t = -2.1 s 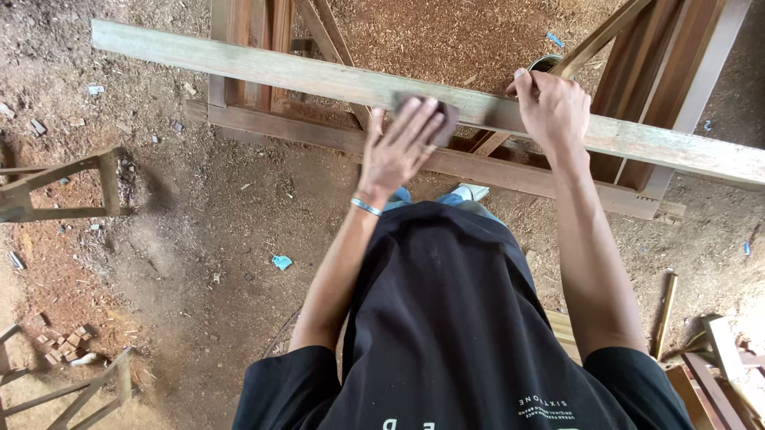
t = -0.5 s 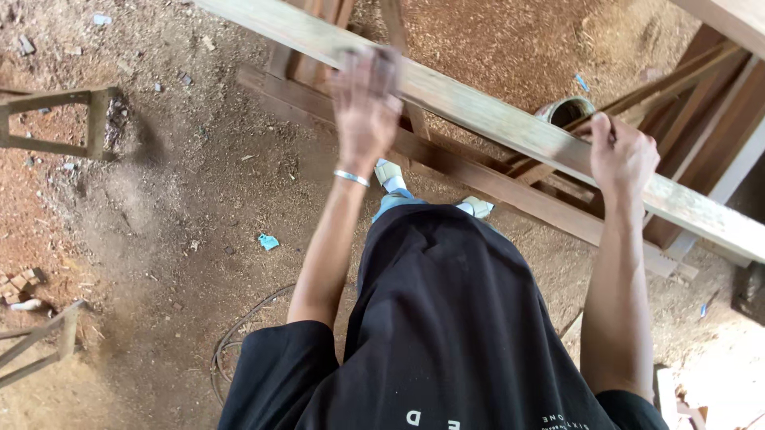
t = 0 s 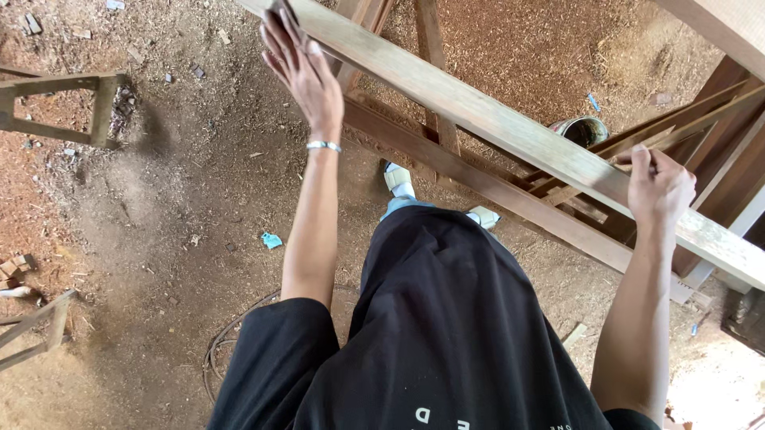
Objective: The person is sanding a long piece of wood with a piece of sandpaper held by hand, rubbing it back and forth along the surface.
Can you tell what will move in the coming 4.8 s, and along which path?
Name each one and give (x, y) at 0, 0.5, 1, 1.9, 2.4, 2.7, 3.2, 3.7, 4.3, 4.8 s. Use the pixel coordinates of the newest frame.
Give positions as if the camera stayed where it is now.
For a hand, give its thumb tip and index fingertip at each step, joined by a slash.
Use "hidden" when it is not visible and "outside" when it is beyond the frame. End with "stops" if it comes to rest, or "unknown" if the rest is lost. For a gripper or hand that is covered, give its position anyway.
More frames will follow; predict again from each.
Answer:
long pale wooden plank: (526, 140) (523, 141) (529, 145) (559, 156) (569, 160) (559, 157) (561, 154) (578, 154) (576, 146) (587, 155)
folded dark brown sandpaper: (285, 24) outside (392, 82) (541, 137) (478, 85) outside (589, 178) (597, 164) (610, 171) (648, 196)
left hand: (309, 39)/(278, 6) (271, 14)/outside (414, 108)/(397, 72) (544, 167)/(563, 136) (475, 111)/(502, 77) (349, 11)/outside (580, 200)/(604, 170) (563, 196)/(596, 153) (538, 151)/(553, 106) (546, 157)/(538, 105)
right hand: (641, 148)/(629, 154) (639, 152)/(626, 156) (633, 150)/(625, 153) (624, 137)/(613, 162) (626, 138)/(619, 169) (620, 138)/(613, 167) (627, 137)/(610, 155) (577, 186)/(601, 159) (580, 181)/(602, 152) (623, 200)/(644, 183)

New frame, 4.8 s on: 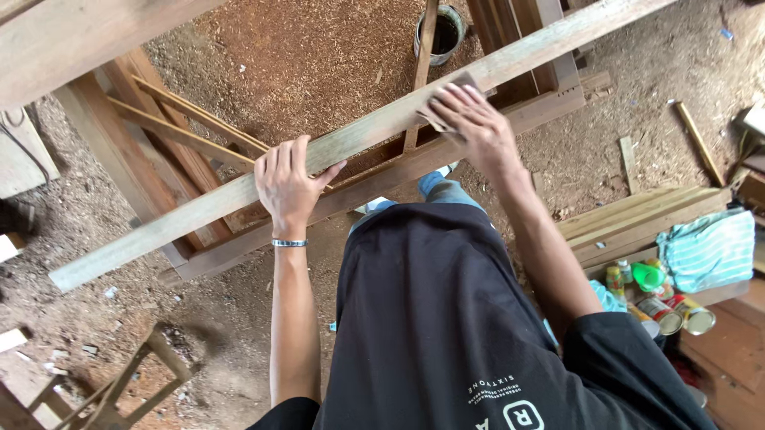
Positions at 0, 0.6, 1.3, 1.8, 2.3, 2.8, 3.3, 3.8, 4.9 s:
long pale wooden plank: (378, 127) (393, 124) (392, 125) (389, 123) (389, 120) (374, 121) (369, 105) (363, 112) (357, 116)
folded dark brown sandpaper: (453, 102) (497, 84) (631, 25) (644, 26) (626, 24) (592, 19) (474, 59) (548, 47) (475, 67)
left hand: (346, 165)/(305, 139) (349, 165)/(307, 140) (348, 164)/(305, 145) (346, 162)/(303, 144) (344, 162)/(301, 145) (331, 145)/(294, 140) (313, 109)/(280, 139) (306, 103)/(290, 133) (301, 100)/(278, 139)
right hand: (444, 120)/(435, 101) (478, 97)/(480, 75) (602, 44)/(610, 14) (619, 37)/(630, 9) (610, 34)/(608, 13) (575, 19)/outside (456, 77)/(463, 47) (529, 52)/(544, 26) (444, 87)/(436, 58)

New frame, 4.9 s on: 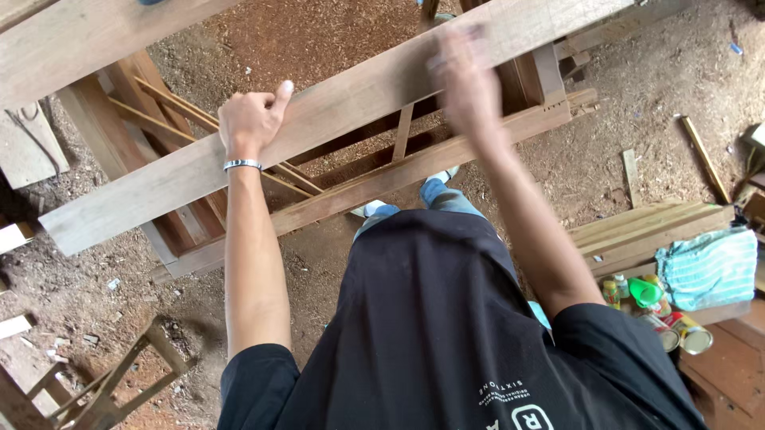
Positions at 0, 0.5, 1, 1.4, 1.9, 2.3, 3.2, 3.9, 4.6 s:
long pale wooden plank: (347, 102) (332, 100) (330, 114) (342, 139) (314, 137) (330, 128) (349, 126) (336, 132) (337, 134)
folded dark brown sandpaper: (461, 49) (547, 17) (535, 50) (557, 67) (457, 86) (467, 57) (599, 15) (509, 73) (495, 62)
left hand: (289, 86)/(268, 126) (336, 125)/(296, 75) (352, 145)/(312, 88) (371, 163)/(333, 104) (351, 157)/(311, 99) (359, 160)/(317, 103) (467, 122)/(415, 67) (465, 122)/(428, 63) (458, 125)/(430, 68)
right hand: (431, 71)/(422, 41) (524, 25)/outside (539, 56)/(531, 31) (533, 73)/(557, 45) (445, 109)/(455, 77) (466, 73)/(472, 38) (572, 43)/(586, 6) (502, 104)/(499, 70) (481, 92)/(485, 55)

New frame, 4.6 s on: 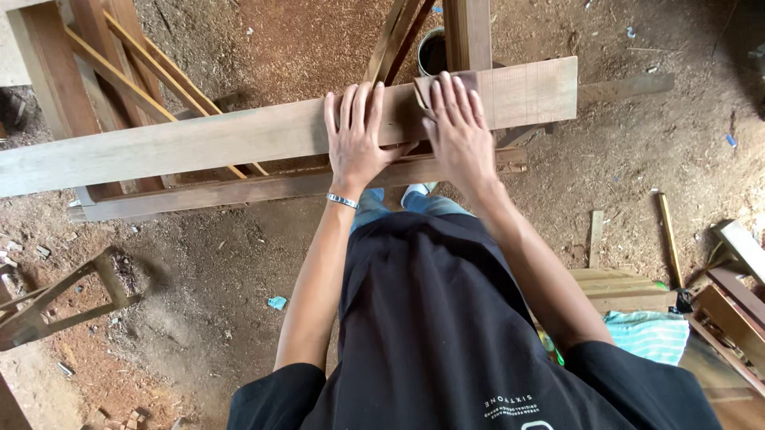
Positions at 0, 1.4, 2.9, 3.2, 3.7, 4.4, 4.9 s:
long pale wooden plank: (273, 133) (236, 148) (277, 142) (289, 135) (301, 139) (278, 171) (264, 183)
folded dark brown sandpaper: (447, 92) (351, 130) (455, 72) (515, 99) (552, 99) (404, 153) (372, 181)
left hand: (404, 146)/(377, 85) (315, 164)/(266, 108) (325, 162)/(273, 112) (327, 162)/(273, 111) (338, 168)/(282, 115) (438, 174)/(411, 138) (384, 199)/(377, 174)
right hand: (429, 120)/(439, 83) (340, 156)/(345, 120) (450, 94)/(455, 54) (509, 119)/(506, 73) (526, 125)/(540, 87) (469, 156)/(444, 142) (440, 127)/(435, 106)

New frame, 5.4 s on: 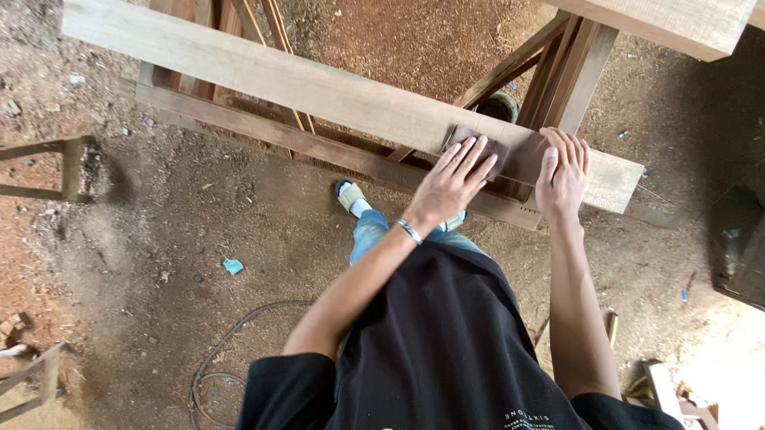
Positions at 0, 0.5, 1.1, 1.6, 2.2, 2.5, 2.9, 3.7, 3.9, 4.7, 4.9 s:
long pale wooden plank: (356, 102) (351, 102) (353, 100) (359, 104) (362, 101) (366, 102) (376, 103) (375, 108) (380, 108) (432, 112) (438, 113)
folded dark brown sandpaper: (477, 153) (383, 101) (342, 83) (291, 94) (345, 104) (275, 57) (417, 131) (412, 136) (312, 84) (447, 126) (502, 140)
left hand: (480, 178)/(490, 150) (403, 116)/(404, 86) (368, 95)/(358, 67) (315, 108)/(318, 85) (354, 126)/(360, 101) (302, 67)/(289, 44) (426, 154)/(433, 129) (419, 161)/(429, 138) (332, 104)/(324, 73) (459, 150)/(467, 126) (506, 170)/(518, 147)
right hand: (555, 148)/(546, 130) (551, 145)/(546, 129) (542, 143)/(543, 125) (543, 142)/(541, 127) (542, 145)/(538, 131) (543, 147)/(540, 134) (545, 148)/(542, 135) (538, 150)/(542, 136) (542, 149)/(546, 137) (554, 149)/(562, 132) (612, 157)/(615, 151)

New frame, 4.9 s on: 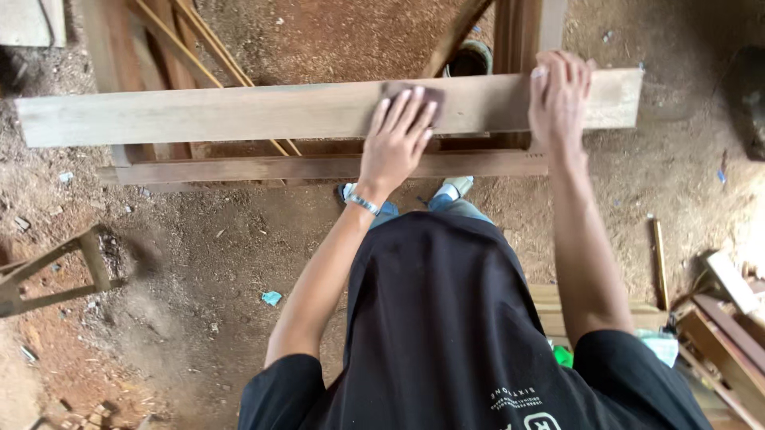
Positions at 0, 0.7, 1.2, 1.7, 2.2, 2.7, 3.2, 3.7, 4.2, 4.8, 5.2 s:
long pale wooden plank: (335, 111) (407, 94) (414, 80) (419, 86) (425, 86) (437, 85) (441, 81) (440, 81) (435, 84) (419, 90) (358, 118)
folded dark brown sandpaper: (412, 105) (473, 88) (541, 88) (510, 71) (494, 85) (536, 96) (536, 97) (533, 78) (537, 69) (513, 83) (434, 113)
left hand: (430, 133)/(432, 104) (489, 114)/(493, 84) (557, 117)/(561, 88) (536, 95)/(530, 65) (515, 108)/(511, 79) (551, 117)/(552, 88) (552, 122)/(553, 92) (551, 104)/(549, 74) (557, 94)/(554, 63) (536, 107)/(532, 78) (460, 129)/(453, 102)
right hand: (539, 66)/(542, 57) (587, 46)/(576, 47) (597, 48)/(589, 42) (592, 53)/(585, 48) (591, 54)/(583, 48) (597, 54)/(589, 47) (600, 54)/(594, 46) (596, 55)/(591, 46) (595, 55)/(591, 46) (596, 57)/(592, 49) (569, 63)/(564, 63)

